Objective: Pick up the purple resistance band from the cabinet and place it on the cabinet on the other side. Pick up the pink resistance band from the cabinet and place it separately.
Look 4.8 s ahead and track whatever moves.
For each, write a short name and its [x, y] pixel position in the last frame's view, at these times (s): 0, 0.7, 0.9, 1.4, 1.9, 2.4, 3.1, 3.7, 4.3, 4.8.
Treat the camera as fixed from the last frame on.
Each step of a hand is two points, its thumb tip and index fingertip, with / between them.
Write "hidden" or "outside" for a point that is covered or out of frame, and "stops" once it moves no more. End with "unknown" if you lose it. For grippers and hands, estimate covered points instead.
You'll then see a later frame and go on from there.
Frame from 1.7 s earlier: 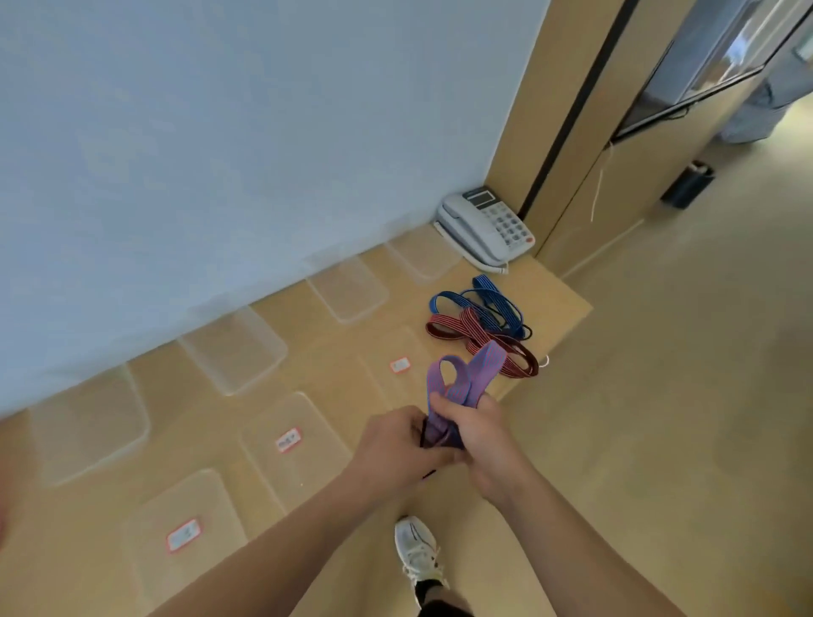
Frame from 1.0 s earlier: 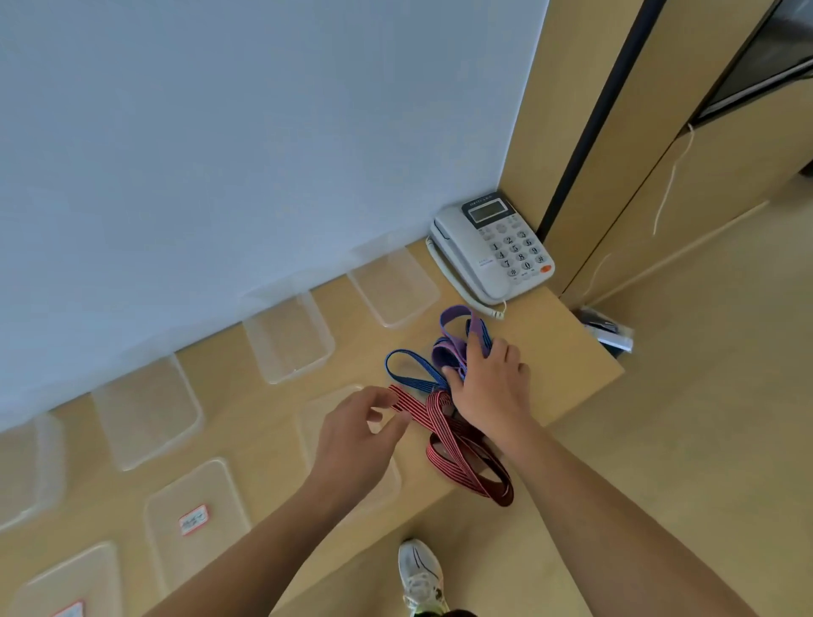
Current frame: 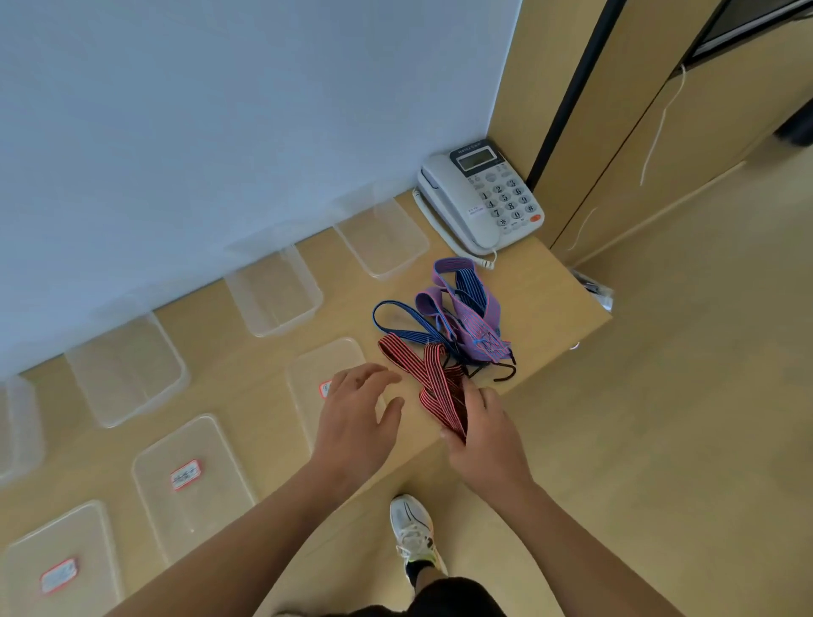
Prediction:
red striped resistance band: [434, 379] [446, 298] [445, 305] stops
left hand: [395, 400]/[399, 378] [397, 382]/[398, 358] [397, 386]/[396, 363] [346, 424]/[342, 393] outside outside outside outside outside outside
right hand: [442, 425]/[460, 383] [477, 327]/[492, 299] [464, 324]/[497, 284] [399, 390]/[422, 343] [74, 570]/[88, 502] outside outside outside outside outside

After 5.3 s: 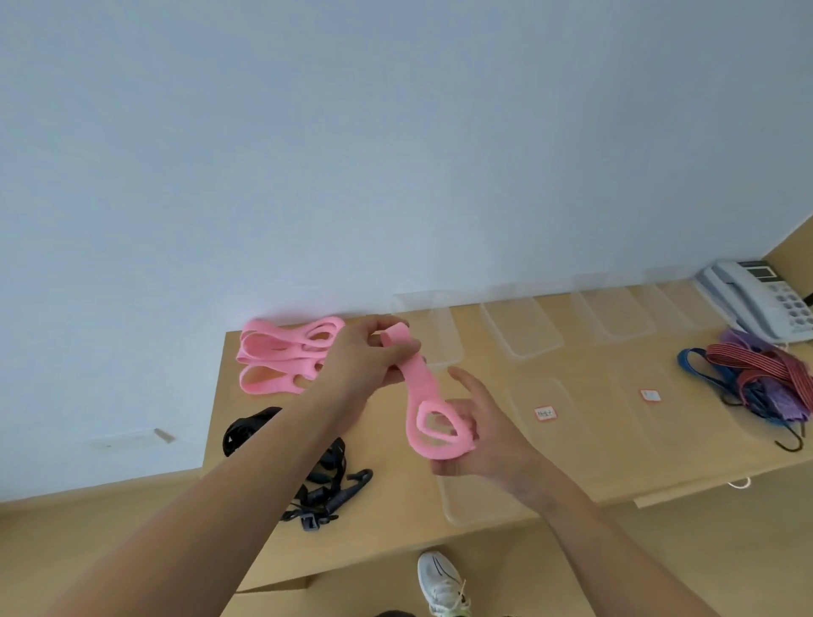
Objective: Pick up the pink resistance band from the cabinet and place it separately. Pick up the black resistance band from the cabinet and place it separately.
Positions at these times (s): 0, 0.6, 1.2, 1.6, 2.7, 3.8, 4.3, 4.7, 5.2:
pink resistance band: [424, 397] [477, 361] [443, 429] [454, 446] stops
pink resistance band: [305, 418] [305, 418] [305, 418] [319, 407] [402, 370] [427, 422] stops
black resistance band with hooks: [320, 496] [320, 496] [320, 496] [320, 496] [320, 496] [320, 496] [266, 494] [276, 509] [324, 516]
left hand: [416, 348]/[405, 330] [473, 316]/[464, 292] [415, 431]/[401, 406] [310, 420]/[293, 408] [412, 376]/[405, 351] [379, 479]/[378, 451] [248, 548]/[240, 526] [230, 550]/[223, 529] [255, 501]/[254, 480]
right hand: [425, 469]/[442, 377] [479, 402]/[480, 393] [485, 417]/[489, 399] [392, 413]/[391, 392] [408, 380]/[412, 378] [434, 436]/[433, 415] [276, 532]/[289, 472] [310, 533]/[291, 497] [350, 490]/[322, 479]

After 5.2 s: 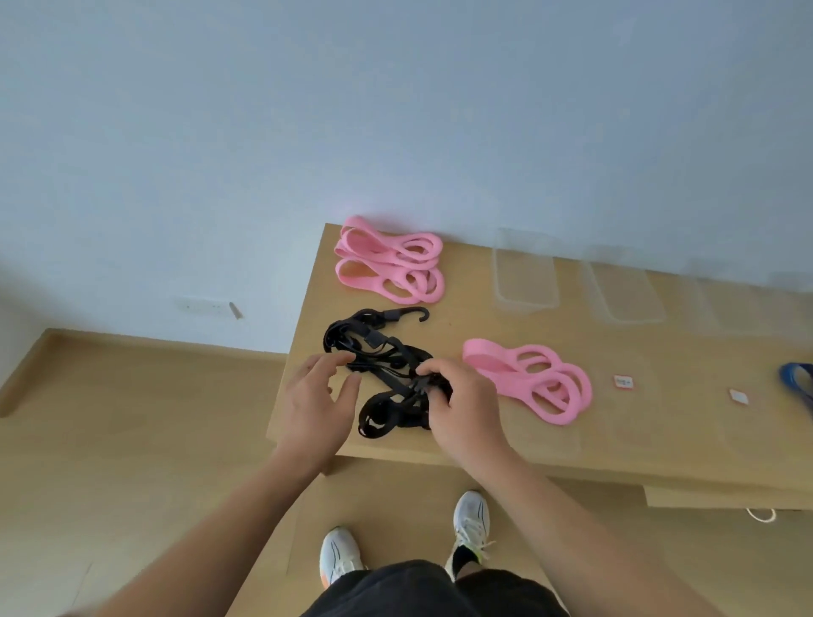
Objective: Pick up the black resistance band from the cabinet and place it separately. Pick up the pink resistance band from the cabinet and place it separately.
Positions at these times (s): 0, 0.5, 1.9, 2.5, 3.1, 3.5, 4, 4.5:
black resistance band with hooks: [406, 405] [597, 346] [748, 389] stops
black resistance band with hooks: [371, 341] [371, 341] [371, 341] [375, 349] [416, 345] [658, 359] [727, 389] [731, 397]
left hand: [355, 371]/[355, 354] [579, 349]/[591, 333] [585, 366]/[582, 350] [356, 375]/[350, 354] [384, 341]/[387, 321] [592, 343]/[596, 330] [682, 381]/[695, 367] [633, 364]/[630, 350]
right hand: [441, 387]/[418, 371] [600, 378]/[589, 334] [615, 372]/[624, 345] [381, 387]/[391, 300] [435, 363]/[434, 350] [657, 375]/[672, 370] [720, 412]/[758, 396] [671, 385]/[697, 362]

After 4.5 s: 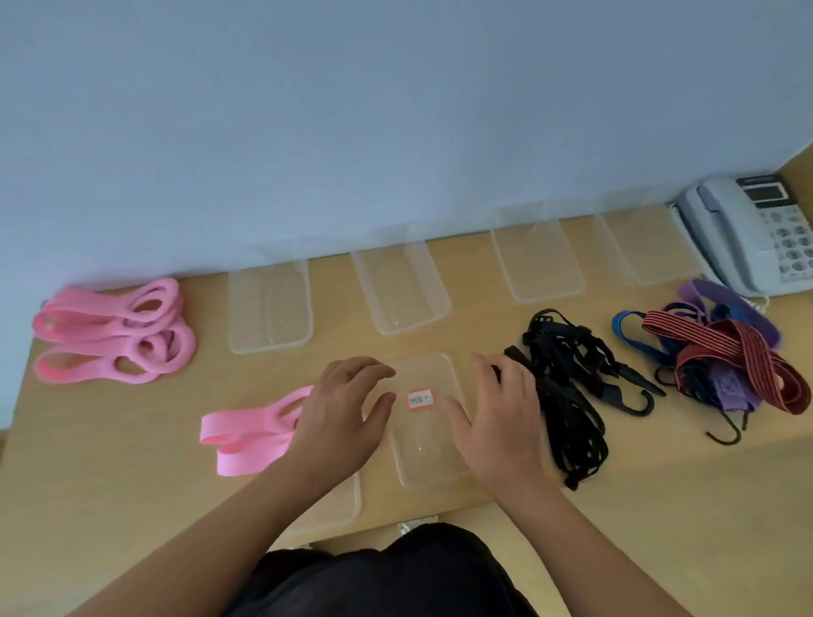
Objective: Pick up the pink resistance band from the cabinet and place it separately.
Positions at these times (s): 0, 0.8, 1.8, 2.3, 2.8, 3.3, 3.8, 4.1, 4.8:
pink resistance band: [102, 364] [118, 363] [125, 361] [126, 356] [296, 460] [294, 475] [312, 481] stops
pink resistance band: [112, 317] [112, 317] [112, 317] [112, 317] [112, 317] [112, 317] [112, 317] [120, 318] [63, 315]
left hand: [384, 398]/[386, 377] [52, 401]/[31, 387] outside/[13, 349] outside/[10, 311] [211, 491]/[207, 459] [202, 513]/[194, 470] [85, 436]/[70, 406] [48, 404]/[37, 381] [80, 371]/[30, 298]
right hand: [451, 399]/[479, 361] [131, 377]/[150, 355] [151, 379]/[166, 349] [89, 418]/[97, 399] [293, 493]/[289, 459] [294, 457]/[283, 434] [150, 371]/[161, 347] [133, 298]/[159, 314] [37, 315]/[54, 303]

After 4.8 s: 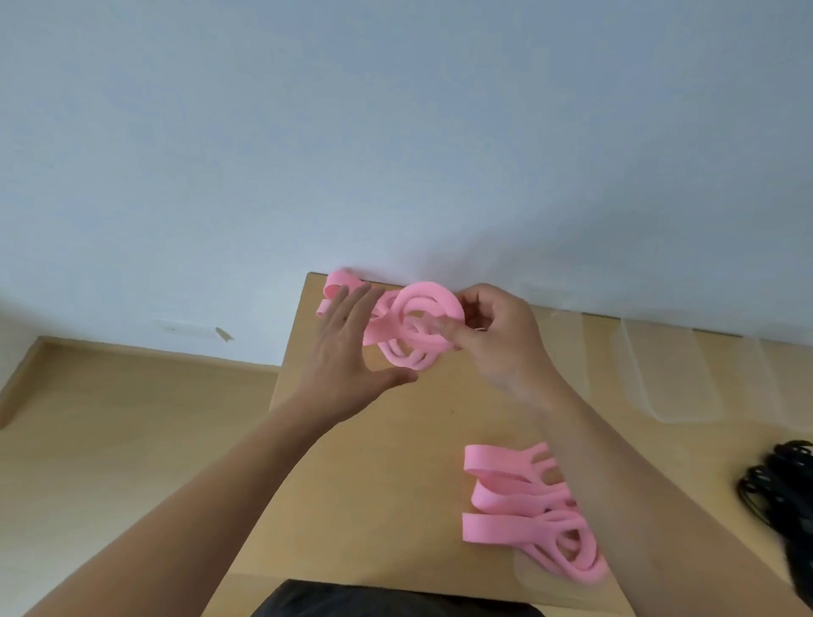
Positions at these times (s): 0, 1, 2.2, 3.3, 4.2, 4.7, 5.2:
pink resistance band: [409, 315] [684, 489] [689, 476] stops
pink resistance band: [404, 352] [404, 352] [379, 333] [717, 523] stops
pink resistance band: [347, 282] [347, 282] [347, 282] [347, 282] [347, 282] [376, 311] [615, 436]
left hand: [414, 374]/[384, 290] [646, 495]/[649, 447] [340, 404]/[328, 370] [699, 542]/[693, 506] [408, 412]/[400, 376] [356, 383]/[341, 328] [577, 454]/[582, 400]
right hand: [429, 321]/[444, 313] [741, 483]/[743, 471] [412, 345]/[437, 336] [749, 516]/[754, 499] [452, 355]/[453, 330] [407, 323]/[420, 315] [648, 429]/[663, 415]

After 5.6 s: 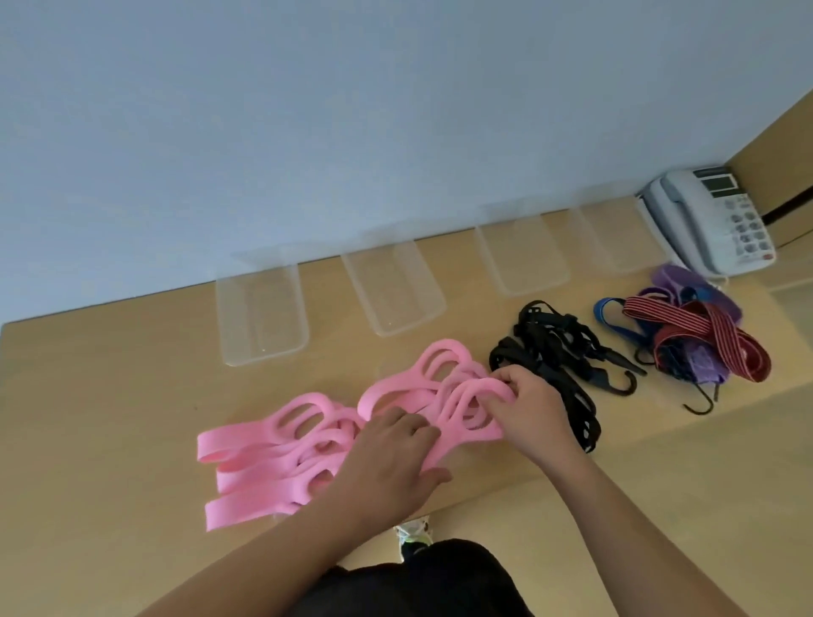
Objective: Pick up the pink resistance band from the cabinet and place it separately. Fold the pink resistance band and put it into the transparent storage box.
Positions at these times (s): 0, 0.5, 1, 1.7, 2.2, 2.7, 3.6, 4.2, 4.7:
pink resistance band: [271, 499] [271, 499] [271, 499] [291, 492] [238, 497] outside hidden hidden hidden
pink resistance band: [460, 417] [462, 437] [462, 437] [462, 437] [462, 437] [462, 437] hidden hidden hidden
left hand: [446, 472]/[430, 444] [392, 351]/[389, 325] [379, 337]/[385, 321] [232, 506]/[235, 488] [198, 532]/[212, 472] outside unknown
right hand: [485, 392]/[485, 388] [437, 326]/[433, 299] [436, 316]/[435, 299] [333, 466]/[343, 445] [301, 476]/[285, 464] outside unknown

